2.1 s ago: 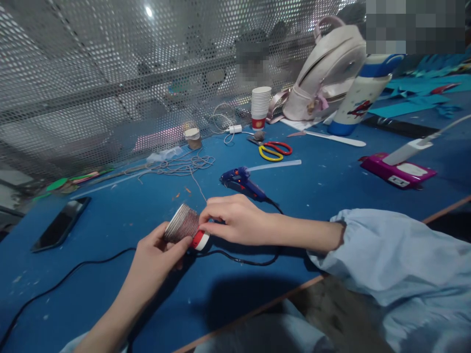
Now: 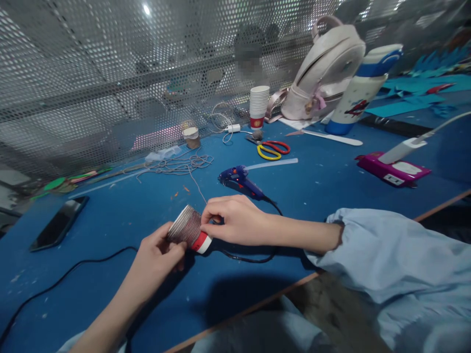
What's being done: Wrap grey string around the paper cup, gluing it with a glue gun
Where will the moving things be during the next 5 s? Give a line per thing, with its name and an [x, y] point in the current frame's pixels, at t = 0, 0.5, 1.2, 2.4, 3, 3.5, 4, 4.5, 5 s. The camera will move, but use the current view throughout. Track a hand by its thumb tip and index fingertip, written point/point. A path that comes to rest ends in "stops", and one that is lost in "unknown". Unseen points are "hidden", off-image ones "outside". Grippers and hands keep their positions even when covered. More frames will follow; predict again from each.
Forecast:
string-wrapped paper cup: [189, 228] [188, 223] [186, 218] [181, 213] stops
blue glue gun: [238, 179] [238, 179] [238, 179] [234, 178] [221, 216] [221, 223] [221, 226] [224, 217] [226, 209]
grey string: [202, 197] [203, 196] [204, 198] [211, 191] stops
left hand: [187, 242]/[186, 241] [187, 230]/[188, 236] [191, 234]/[185, 234] [186, 224]/[177, 223] [188, 223]/[180, 222] [188, 223]/[180, 224] [187, 223]/[178, 224] [185, 225]/[176, 225] [184, 227]/[177, 225]
right hand: [206, 226]/[206, 228] [208, 223]/[205, 224] [209, 222]/[203, 226] [233, 189]/[232, 183] [219, 228]/[225, 224] [221, 235]/[224, 231] [224, 237]/[225, 232] [222, 229]/[229, 227] [221, 222]/[234, 224]

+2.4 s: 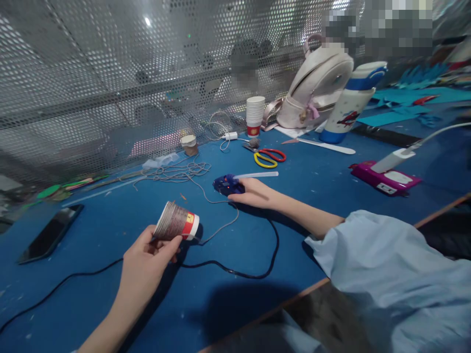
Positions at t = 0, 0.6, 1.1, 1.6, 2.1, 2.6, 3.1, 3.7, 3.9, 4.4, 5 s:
string-wrapped paper cup: [177, 223] [176, 221] [176, 222] [176, 221] [175, 222] [175, 223] [175, 223] [175, 224] [176, 224] [173, 218] [170, 217]
blue glue gun: [230, 185] [218, 227] [218, 234] [218, 237] [221, 228] [223, 219] [223, 223] [228, 191] [234, 174] stops
grey string: [223, 227] [223, 227] [223, 227] [223, 227] [223, 227] [223, 227] [223, 227] [223, 227] [223, 227] [223, 227] [191, 178]
left hand: [182, 234]/[173, 233] [184, 233]/[176, 232] [184, 233]/[175, 234] [183, 233]/[173, 234] [180, 235]/[172, 235] [180, 237]/[173, 235] [180, 236]/[172, 234] [180, 236]/[172, 233] [181, 236]/[173, 234] [178, 229]/[171, 231] [176, 227]/[168, 229]
right hand: [230, 196]/[229, 190] [216, 238]/[222, 234] [217, 246]/[221, 240] [220, 247]/[221, 242] [219, 239]/[225, 237] [217, 232]/[231, 233] [218, 233]/[232, 234] [221, 201]/[231, 213] [226, 181]/[231, 190] [242, 183]/[248, 179] [187, 184]/[190, 178]

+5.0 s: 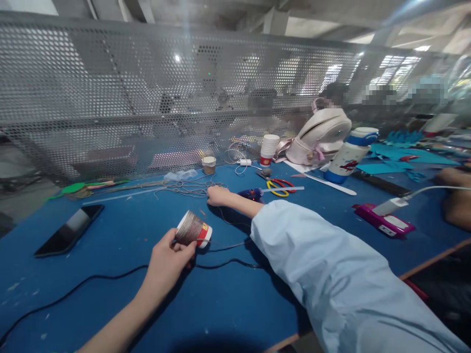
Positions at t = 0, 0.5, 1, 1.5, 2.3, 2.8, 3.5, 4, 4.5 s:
string-wrapped paper cup: [193, 230] [197, 233] [195, 229] [202, 225] [218, 218] [221, 226] stops
grey string: [208, 195] [242, 192] [259, 258] [259, 258] [243, 230] [243, 226] stops
left hand: [199, 241]/[189, 242] [201, 245]/[193, 244] [201, 242]/[192, 239] [207, 233]/[199, 233] [222, 231]/[213, 230] [228, 235]/[218, 233] [228, 237]/[219, 235] [223, 240]/[216, 235] [221, 239]/[215, 235]
right hand: [204, 200]/[206, 195] [281, 143]/[281, 137] [319, 214]/[319, 213] [235, 229]/[238, 233] [233, 233]/[234, 236] [234, 230]/[234, 236] [236, 228]/[235, 235] stops

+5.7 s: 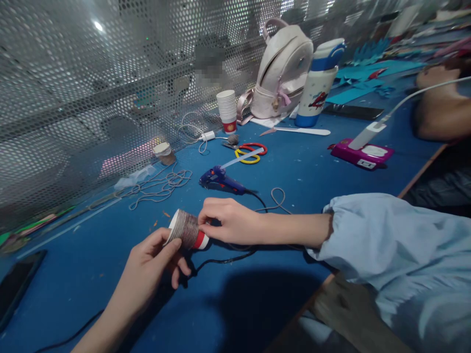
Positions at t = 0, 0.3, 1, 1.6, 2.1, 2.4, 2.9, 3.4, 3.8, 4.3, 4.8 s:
string-wrapped paper cup: [188, 231] [187, 230] [187, 229] [184, 228] [172, 222] stops
blue glue gun: [219, 179] [219, 179] [219, 179] [219, 179] [219, 179] [218, 177] [214, 187] [212, 218] [212, 226] [213, 227] [214, 221]
grey string: [199, 227] [199, 228] [198, 229] [195, 233] [221, 271] stops
left hand: [183, 237]/[184, 247] [187, 235]/[188, 237] [189, 237]/[188, 238] [196, 240]/[185, 238] [182, 229]/[173, 227] [186, 229]/[176, 225] [182, 228]/[172, 225] [185, 228]/[175, 226] stops
right hand: [202, 225]/[204, 231] [202, 228]/[204, 234] [200, 229]/[203, 235] [198, 236]/[201, 241] [217, 250]/[232, 240] [224, 189]/[233, 182] [217, 201]/[221, 203] [208, 231]/[219, 225] [213, 237]/[219, 230] [220, 232]/[221, 229] [222, 226]/[224, 225]

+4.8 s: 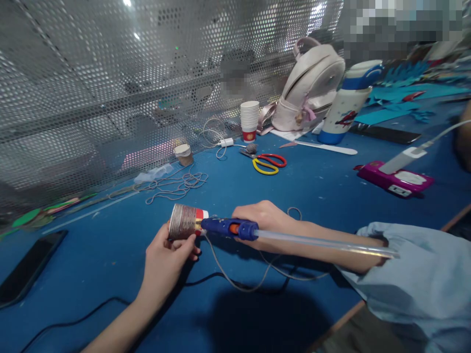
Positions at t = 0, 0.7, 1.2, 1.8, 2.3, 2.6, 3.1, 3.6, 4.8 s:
string-wrapped paper cup: [187, 222] [187, 222] [187, 223] [188, 222] [188, 222] [188, 222] [189, 224] [190, 225] [199, 232]
blue glue gun: [230, 228] [233, 224] [234, 216] [236, 209] [232, 231] [232, 229] [239, 199] [237, 190] [241, 194]
grey string: [231, 280] [231, 280] [231, 280] [231, 280] [231, 280] [231, 280] [231, 280] [231, 280] [211, 232]
left hand: [199, 232]/[188, 226] [199, 234]/[189, 229] [199, 236]/[190, 230] [199, 236]/[190, 230] [199, 236]/[189, 229] [198, 235]/[189, 229] [199, 238]/[189, 232] [201, 238]/[190, 232] [211, 242]/[202, 238]
right hand: [235, 235]/[237, 233] [236, 230]/[238, 229] [237, 225]/[243, 227] [237, 221]/[244, 222] [237, 239]/[241, 238] [236, 236]/[240, 236] [234, 215]/[241, 217] [232, 198]/[241, 201] [211, 230]/[209, 234]

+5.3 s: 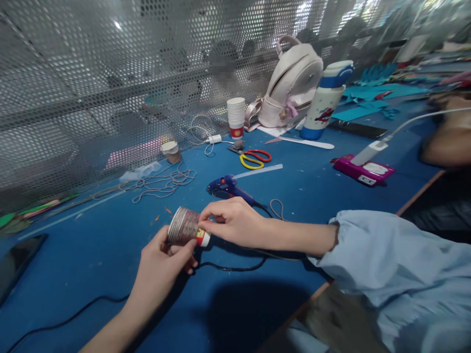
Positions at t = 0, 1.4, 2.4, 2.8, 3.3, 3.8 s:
string-wrapped paper cup: [188, 227] [190, 228] [190, 228] [189, 226] [188, 226] [176, 217]
grey string: [199, 225] [203, 221] [204, 221] [208, 225] [206, 230] [234, 235]
left hand: [200, 238]/[191, 234] [199, 241]/[191, 239] [192, 242]/[190, 242] [177, 234]/[186, 231] [199, 236]/[186, 226] [186, 225]/[175, 220]
right hand: [201, 222]/[200, 226] [204, 221]/[204, 224] [206, 221]/[206, 223] [203, 246]/[193, 211] [199, 243]/[195, 209] [233, 204]/[251, 200]

